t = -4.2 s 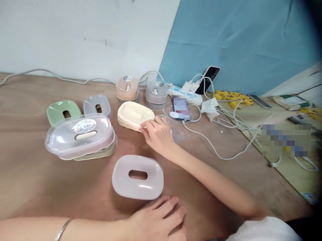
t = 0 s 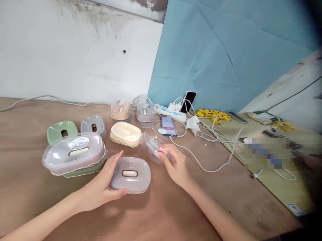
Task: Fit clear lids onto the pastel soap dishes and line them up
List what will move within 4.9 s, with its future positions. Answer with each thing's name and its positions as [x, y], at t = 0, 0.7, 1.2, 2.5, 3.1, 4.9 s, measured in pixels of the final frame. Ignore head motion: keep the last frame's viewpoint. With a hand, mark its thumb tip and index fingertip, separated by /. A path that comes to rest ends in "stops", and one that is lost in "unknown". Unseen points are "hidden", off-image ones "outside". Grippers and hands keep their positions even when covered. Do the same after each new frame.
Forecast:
lilac soap dish: [130, 175] [135, 194] [140, 202] [140, 209] [149, 203] [101, 111]
cream soap dish tray: [130, 173] [133, 193] hidden hidden hidden hidden
clear lid with sticker: [153, 146] [136, 189] [140, 197] [140, 205] [149, 199] [101, 107]
left hand: [124, 184]/[123, 153] [122, 216]/[119, 157] [132, 233]/[131, 175] [130, 234]/[133, 182] [130, 234]/[149, 175] unknown
right hand: [160, 153]/[158, 153] [151, 158]/[148, 168] [146, 185]/[141, 168] [144, 182]/[134, 181] [167, 172]/[157, 173] [161, 167]/[153, 161]

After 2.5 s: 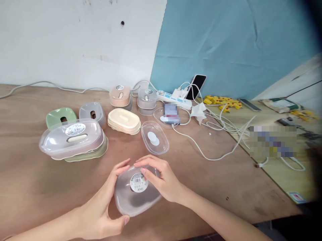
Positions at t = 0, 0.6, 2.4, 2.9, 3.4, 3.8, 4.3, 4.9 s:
lilac soap dish: [138, 192] [148, 187] [100, 97] stops
clear lid with sticker: [138, 189] [148, 184] [99, 94] stops
green soap dish: [61, 118] [61, 118] [61, 118] [59, 118] [67, 53] [152, 205] [140, 179] [117, 204]
cream soap dish tray: [124, 119] [124, 119] [124, 119] [124, 119] [124, 119] [124, 119] [120, 118] [127, 153]
left hand: [128, 214]/[131, 168] [129, 213]/[149, 162] unknown
right hand: [142, 168]/[132, 167] [166, 160]/[156, 160] [161, 155]/[153, 149] [160, 154]/[153, 154] [161, 153]/[157, 155] [169, 152]/[164, 140] [123, 129]/[126, 105] [137, 173]/[141, 133]

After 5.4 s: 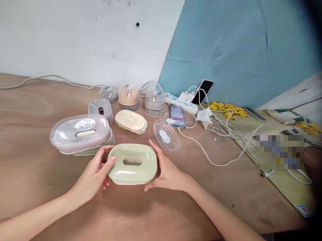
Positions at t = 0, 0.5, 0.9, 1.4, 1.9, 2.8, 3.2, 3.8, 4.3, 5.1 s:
green soap dish: [132, 164] [134, 166] [137, 172] [137, 168] [136, 168] [135, 170] [135, 167] stops
cream soap dish tray: [132, 163] [133, 166] [137, 171] [135, 167] [135, 168] [135, 169] [134, 165] [132, 166] [134, 165] hidden
clear lid with sticker: [167, 135] [167, 135] [167, 135] [167, 135] [167, 135] [189, 137] [160, 155] [139, 164] [137, 162] [135, 164]
left hand: [116, 156]/[115, 149] [124, 175]/[120, 151] [120, 185]/[126, 151] [120, 181]/[124, 147] [120, 182]/[126, 149] [120, 184]/[123, 150] [121, 181]/[122, 150] [120, 182]/[123, 149] [121, 181]/[122, 145] [119, 181]/[122, 146]
right hand: [144, 189]/[150, 139] [145, 193]/[148, 143] [148, 201]/[147, 154] [146, 193]/[147, 150] [160, 165]/[156, 148] [220, 158]/[204, 159] [176, 142]/[169, 148] [159, 156]/[153, 153] [149, 180]/[153, 147] [149, 188]/[148, 150]

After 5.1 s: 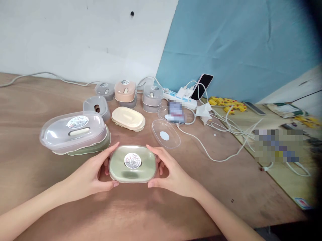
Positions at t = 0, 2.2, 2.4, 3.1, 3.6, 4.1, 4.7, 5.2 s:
green soap dish: [132, 165] [139, 142] stops
clear lid with sticker: [132, 162] [140, 137] stops
lilac soap dish: [96, 107] [97, 100] [133, 52] [137, 180] [132, 183] [132, 186] stops
clear lid with sticker: [166, 134] [166, 134] [167, 131] [156, 157] [136, 176] [134, 181] stops
peach soap dish: hidden [100, 108] [102, 96] [105, 109] stops
left hand: [116, 181]/[120, 144] [119, 89]/[103, 89] [139, 72]/[123, 21] [122, 200]/[133, 157] [122, 206]/[127, 154] [123, 218]/[132, 162] [122, 215]/[132, 162] [121, 211]/[132, 163]
right hand: [147, 186]/[146, 147] [174, 154]/[163, 146] [177, 148]/[170, 143] [183, 147]/[178, 141] [150, 183]/[147, 156] [144, 216]/[138, 164] [145, 212]/[142, 167] [143, 218]/[140, 167]

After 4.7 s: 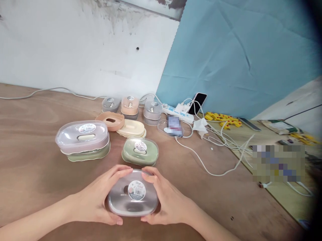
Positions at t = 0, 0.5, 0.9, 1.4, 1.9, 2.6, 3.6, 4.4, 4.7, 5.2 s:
lilac soap dish: [133, 195] [132, 195] [132, 195] [132, 195] [132, 195] [132, 194] [133, 195] [126, 184] [129, 187] [128, 187]
clear lid with sticker: [134, 192] [133, 192] [133, 192] [133, 191] [133, 192] [134, 191] [134, 193] [128, 181] [130, 184] [129, 184]
cream soap dish tray: [132, 128] [132, 128] [132, 128] [132, 128] [132, 128] [132, 128] [137, 125] [143, 202] [131, 187] [128, 188]
left hand: [122, 224]/[133, 171] [121, 220]/[133, 172] [120, 219]/[133, 172] [119, 219]/[133, 172] [119, 220]/[133, 172] [119, 221]/[133, 172] [118, 227]/[131, 173] [116, 203]/[125, 162] [118, 204]/[129, 165] [115, 203]/[129, 164]
right hand: [143, 224]/[142, 176] [141, 229]/[141, 176] [142, 228]/[140, 175] [142, 227]/[139, 175] [142, 226]/[140, 175] [149, 230]/[145, 175] [146, 117]/[146, 117] [157, 168]/[150, 169] [157, 171]/[152, 169] [144, 190]/[146, 172]

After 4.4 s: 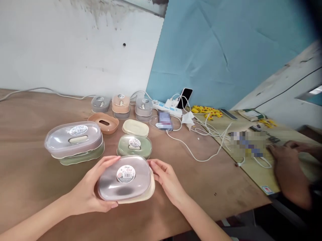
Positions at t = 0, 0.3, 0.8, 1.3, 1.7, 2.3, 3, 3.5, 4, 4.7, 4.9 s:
lilac soap dish: [124, 179] [127, 182] [126, 181] [128, 178] [130, 173] [132, 173] [132, 173] [132, 173] [132, 173] [125, 175] [125, 176]
clear lid with sticker: [125, 176] [128, 179] [127, 179] [129, 175] [131, 170] [132, 169] [132, 169] [132, 169] [132, 169] [126, 171] [125, 172]
cream soap dish tray: [141, 193] [129, 181] [127, 182] [125, 176] hidden hidden hidden [140, 171] hidden hidden hidden
peach soap dish: [104, 123] [104, 123] [104, 123] [104, 123] [104, 123] [100, 123] [150, 115] [163, 121] stops
left hand: [116, 197]/[121, 159] [118, 198]/[126, 162] [114, 197]/[125, 160] [118, 191]/[123, 157] [115, 184]/[129, 169] [114, 181]/[129, 175] [116, 180]/[131, 173] [131, 180]/[144, 169] [128, 180]/[145, 172] [123, 187]/[130, 178] [123, 185]/[129, 179]
right hand: [151, 161]/[145, 163] [151, 163]/[147, 163] [141, 182]/[142, 165] [133, 202]/[142, 159] [145, 175]/[155, 150] [113, 130]/[110, 131] [165, 129]/[163, 129] [171, 139]/[169, 138] stops

